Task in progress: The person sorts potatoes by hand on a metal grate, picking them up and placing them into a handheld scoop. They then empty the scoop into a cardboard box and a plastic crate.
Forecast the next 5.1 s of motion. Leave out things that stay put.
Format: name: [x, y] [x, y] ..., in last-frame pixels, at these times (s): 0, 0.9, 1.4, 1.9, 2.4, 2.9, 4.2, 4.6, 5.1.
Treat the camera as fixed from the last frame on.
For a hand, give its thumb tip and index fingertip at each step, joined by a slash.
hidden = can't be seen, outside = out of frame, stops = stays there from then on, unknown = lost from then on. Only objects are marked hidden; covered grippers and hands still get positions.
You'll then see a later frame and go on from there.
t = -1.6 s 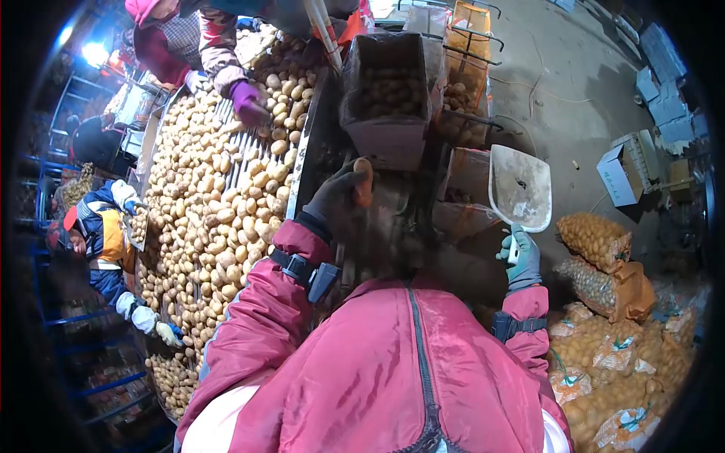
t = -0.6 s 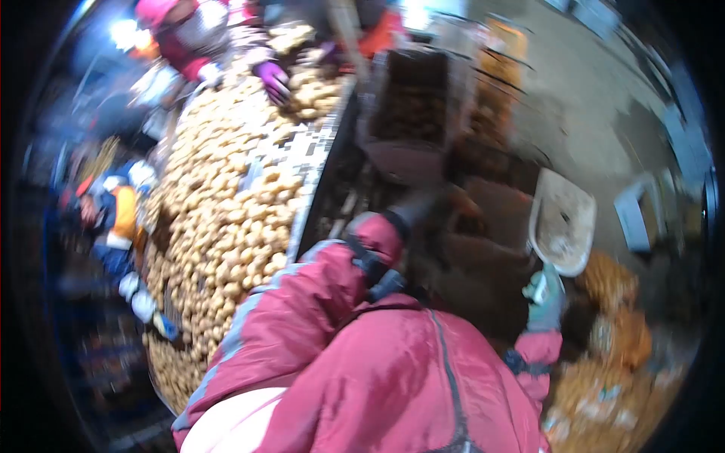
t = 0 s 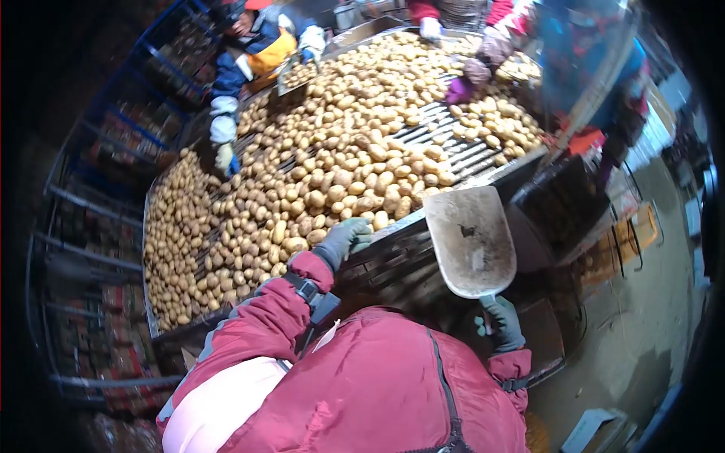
white plastic scoop: [470, 242] [438, 195] [268, 202] [213, 280] [220, 241] [232, 244] [392, 96] [348, 111] [230, 227]
heap of potatoes: [340, 187] [340, 187] [340, 187] [340, 187] [290, 225] [307, 226] [456, 138] [443, 157] [443, 157]
left hand: [365, 221]/[368, 223] [278, 211]/[257, 212] [255, 210]/[260, 207] [204, 263]/[188, 264] [219, 234]/[205, 231] [226, 233]/[226, 237] [394, 83]/[373, 89] [351, 119]/[337, 119] [206, 237]/[202, 232]
right hand: [486, 296]/[483, 307] [436, 254]/[441, 246] [301, 235]/[307, 238] [265, 316]/[270, 315] [238, 292]/[245, 295] [273, 275]/[282, 275] [407, 141]/[409, 148] [366, 162]/[367, 160] [262, 246]/[262, 247]

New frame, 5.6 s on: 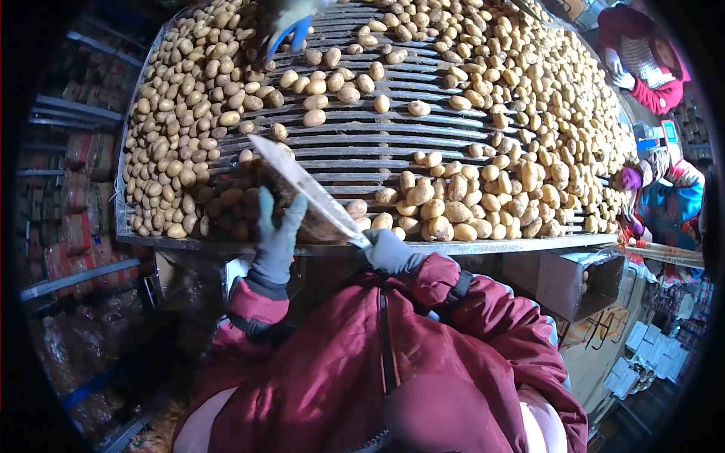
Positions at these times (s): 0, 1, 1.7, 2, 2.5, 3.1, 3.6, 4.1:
white plastic scoop: [308, 195] [411, 198] [568, 147] [481, 126] [495, 118] [508, 196] [525, 208] [528, 225]
heap of potatoes: [532, 176] [532, 176] [579, 168] [561, 167] stops
left hand: [302, 202]/[272, 180] [421, 208]/[386, 189] [573, 162]/[543, 138] [449, 156]/[446, 157] [351, 143]/[348, 133] [443, 119]/[436, 107] [512, 131]/[509, 124] [540, 159]/[530, 154]
right hand: [360, 253]/[356, 246] [438, 257]/[432, 250] [558, 211]/[555, 208] [497, 199]/[493, 197] [485, 195]/[478, 195] [522, 253]/[520, 254] [535, 269]/[529, 268] [538, 281]/[530, 285]

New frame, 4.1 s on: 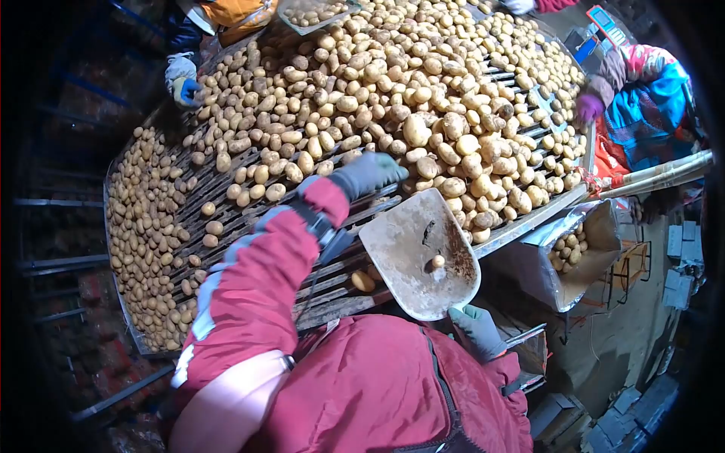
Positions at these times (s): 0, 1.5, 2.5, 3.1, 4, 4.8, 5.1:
white plastic scoop: [420, 255] [423, 258] [418, 256] [363, 223] [290, 250] [403, 246] [405, 228]
round blotchy potato: hidden hidden hidden hidden hidden [247, 304] [265, 287]
left hand: [401, 177]/[393, 174] [373, 155]/[378, 142] [373, 160]/[369, 147] [196, 286]/[189, 285] [199, 302]/[181, 287] [233, 307]/[218, 291] [246, 303]/[234, 287]
right hand: [451, 313]/[447, 318] [445, 306]/[440, 292] [441, 308]/[436, 300] [388, 274]/[381, 275] [313, 294]/[315, 302] [413, 305]/[405, 300] [420, 291]/[416, 285]

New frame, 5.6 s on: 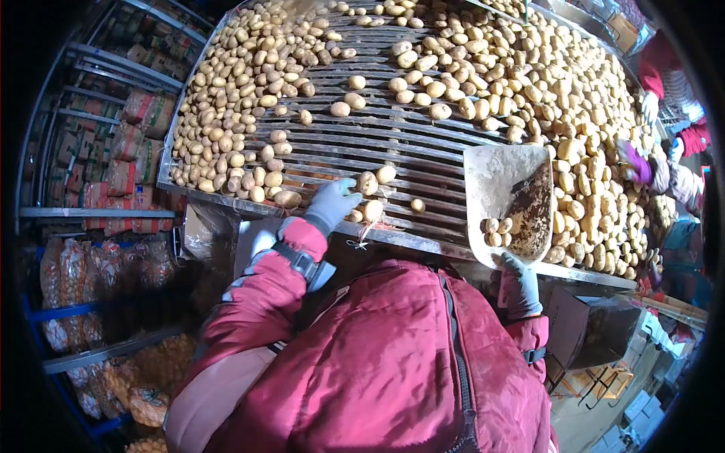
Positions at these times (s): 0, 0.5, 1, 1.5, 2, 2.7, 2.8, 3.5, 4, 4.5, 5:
white plastic scoop: [509, 205] [526, 223] [516, 229] [500, 208] [496, 202] [527, 211] [526, 209] [515, 214] [483, 184] [436, 164] [394, 157]
small pale potato: [417, 205] [449, 212] [498, 192] [514, 219] [514, 219] [514, 219] [514, 219] [514, 219] hidden hidden hidden
small oval potato: hidden hidden hidden [356, 216] [380, 206] [430, 196] [430, 196] [434, 198] [453, 164] hidden hidden
oval yellow potato: [373, 211] [373, 211] [373, 211] [373, 211] [395, 203] [466, 205] [466, 205] [466, 205] hidden hidden hidden
round blotchy potato: [367, 182] [438, 173] [437, 171] [436, 169] [436, 169] [436, 169] [436, 169] [436, 169] hidden hidden hidden
large pinkish potato: [288, 199] [288, 199] [288, 199] [288, 199] [288, 199] [288, 199] [288, 199] [288, 199] [286, 199] [308, 198] [308, 198]
left hand: [360, 196]/[355, 184] [438, 224]/[441, 213] [463, 193]/[469, 175] [356, 222]/[354, 202] [374, 203]/[381, 191] [380, 200]/[380, 198] [414, 224]/[416, 216] [434, 214]/[431, 208] [308, 199]/[292, 181] [255, 180]/[238, 167] [253, 179]/[243, 161]
right hand: [509, 253]/[499, 255] [519, 270]/[510, 269] [514, 281]/[507, 274] [502, 257]/[496, 257] [501, 253]/[490, 252] [523, 257]/[513, 262] [523, 256]/[514, 261] [517, 261]/[507, 261] [488, 233]/[482, 236] [443, 216]/[441, 217] [395, 208]/[394, 220]

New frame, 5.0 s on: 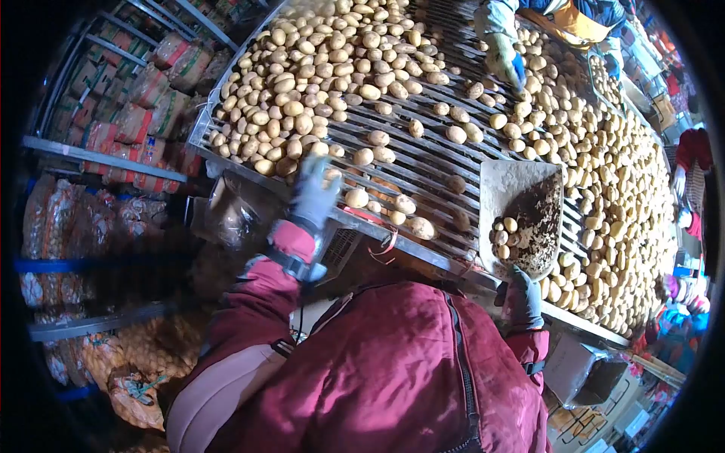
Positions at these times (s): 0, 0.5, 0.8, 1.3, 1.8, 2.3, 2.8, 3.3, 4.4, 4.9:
white plastic scoop: [521, 219] [513, 215] [516, 224] [522, 229] [517, 234] [509, 224] [508, 196] [513, 197] [543, 236] [535, 241]
left hand: [348, 185]/[336, 160] [372, 173]/[370, 153] [364, 201]/[360, 178] [384, 218]/[386, 208] [388, 203]/[381, 197] [323, 139]/[306, 125] [360, 152]/[350, 121] [442, 176]/[444, 145] [433, 161]/[433, 151] [390, 160]/[367, 138]
right hand: [515, 267]/[506, 274] [504, 266]/[503, 259] [502, 275]/[499, 268] [514, 278]/[509, 271] [516, 288]/[516, 275] [505, 275]/[501, 272] [498, 245]/[489, 252] [503, 248]/[494, 252] [528, 285]/[520, 281] [527, 287]/[522, 276]

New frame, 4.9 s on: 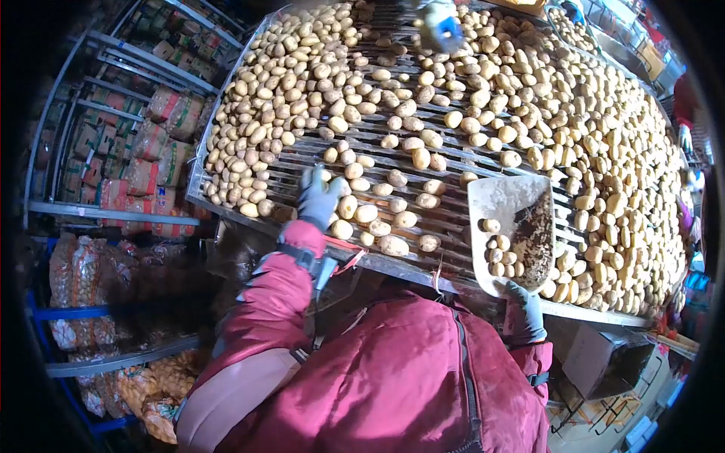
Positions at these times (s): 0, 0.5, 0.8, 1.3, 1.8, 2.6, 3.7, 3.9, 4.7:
white plastic scoop: [511, 234] [535, 211] [521, 208] [509, 217] [493, 195] [503, 186] [466, 215] [464, 215] [470, 210]
small yellow potato: hidden hidden hidden hidden hidden hidden [384, 115] [427, 166] hidden
left hand: [349, 183]/[327, 166] [461, 224]/[454, 182] [382, 162]/[366, 142] [350, 87]/[338, 74] [353, 104]/[341, 89] [392, 124]/[387, 108] [393, 125]/[394, 115] [416, 139]/[420, 117] [368, 100]/[367, 92]
right hand: [509, 286]/[504, 274] [528, 266]/[515, 266] [513, 260]/[501, 265] [486, 271]/[476, 275] [476, 246]/[464, 255] [488, 240]/[473, 256] [466, 267]/[464, 263] [461, 269]/[462, 262] [465, 265]/[462, 262]

